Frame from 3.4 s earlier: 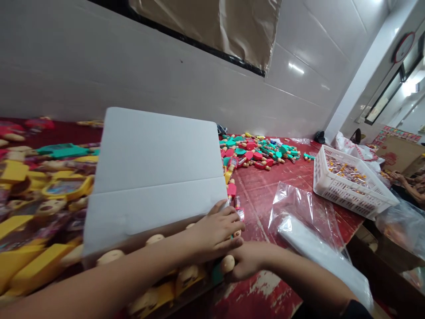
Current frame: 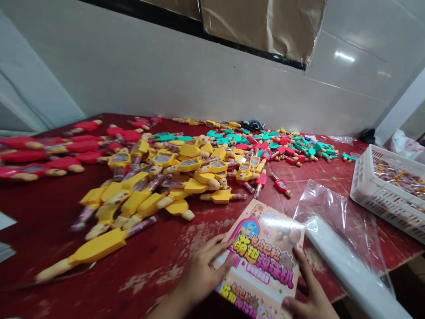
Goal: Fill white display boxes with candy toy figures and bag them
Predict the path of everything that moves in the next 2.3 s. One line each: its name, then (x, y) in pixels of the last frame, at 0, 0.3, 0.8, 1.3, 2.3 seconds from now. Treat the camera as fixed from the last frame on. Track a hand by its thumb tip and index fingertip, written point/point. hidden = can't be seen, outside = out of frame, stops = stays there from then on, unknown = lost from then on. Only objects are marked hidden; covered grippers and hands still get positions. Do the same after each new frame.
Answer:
printed candy display box: (260, 261) (255, 280) (258, 299) (258, 306) (257, 299)
left hand: (232, 254)/(234, 241) (210, 282)/(200, 295) (262, 224)/(253, 226) (261, 238)/(255, 230) (231, 289)/(228, 225)
right hand: (287, 298)/(295, 246) outside/(292, 271) (274, 226)/(282, 236) (276, 234)/(286, 245) (284, 287)/(305, 232)

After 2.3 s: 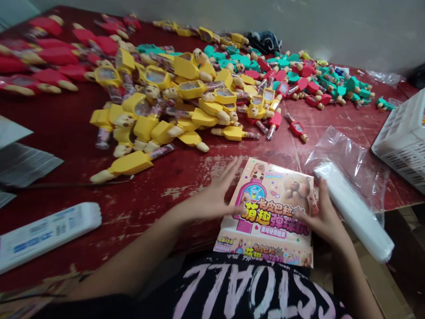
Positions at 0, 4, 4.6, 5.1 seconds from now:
printed candy display box: (271, 214) (277, 151) stops
clear plastic bag: (349, 168) (228, 213) (289, 203) (292, 184)
left hand: (249, 205)/(243, 157) (168, 165)/(179, 174) (259, 186)/(250, 193) (292, 276)/(354, 271)
right hand: (293, 210)/(320, 174) (335, 245)/(330, 250) (375, 193)/outside (329, 248)/(329, 239)

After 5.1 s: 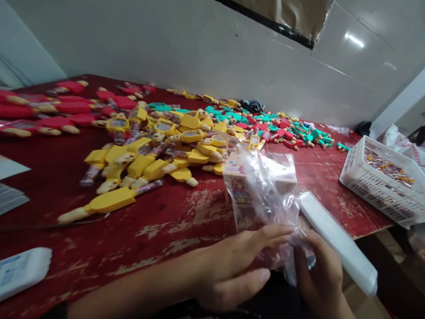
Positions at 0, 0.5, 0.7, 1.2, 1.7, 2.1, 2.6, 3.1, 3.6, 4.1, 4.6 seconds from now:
printed candy display box: (259, 182) (259, 182) (259, 182) (259, 182) (259, 182) (259, 182) (259, 182) (254, 191) (251, 190) (255, 191) (258, 193)
clear plastic bag: (269, 204) (294, 257) (297, 225) (276, 124) (259, 162) (267, 172) (262, 163) (254, 175) (249, 180) (254, 180) (255, 183)
left hand: (267, 266)/(295, 235) (235, 206)/(223, 212) (247, 153)/(236, 164) (245, 133)/(238, 140) (228, 173)/(220, 180) (221, 174)/(210, 188) (235, 162)/(229, 164) (208, 183)/(210, 194) (210, 206)/(215, 210) (216, 209)/(218, 215) (215, 216)/(219, 221)
right hand: (298, 251)/(294, 239) (358, 254)/(332, 255) (319, 202)/(332, 215) (317, 149)/(305, 140) (299, 174)/(287, 168) (301, 194)/(291, 192) (298, 166)/(293, 170) (293, 173)/(284, 167) (283, 186)/(280, 183) (282, 195)/(293, 195) (295, 196)/(291, 190)

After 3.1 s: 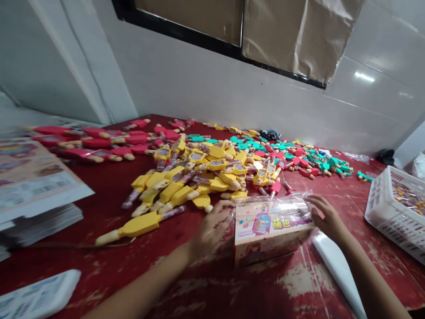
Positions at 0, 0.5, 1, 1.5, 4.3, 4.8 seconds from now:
printed candy display box: (272, 230) (270, 230) (274, 231) (276, 231) hidden (276, 268)
clear plastic bag: (272, 211) (268, 217) (273, 216) (272, 218) hidden (292, 264)
left hand: (229, 218)/(229, 229) (228, 246)/(234, 251) (234, 249)/(234, 257) (230, 255)/(234, 262) (292, 224)/(296, 199) outside
right hand: (313, 210)/(304, 202) (303, 226)/(299, 222) (303, 238)/(314, 239) (316, 236)/(311, 228) unknown

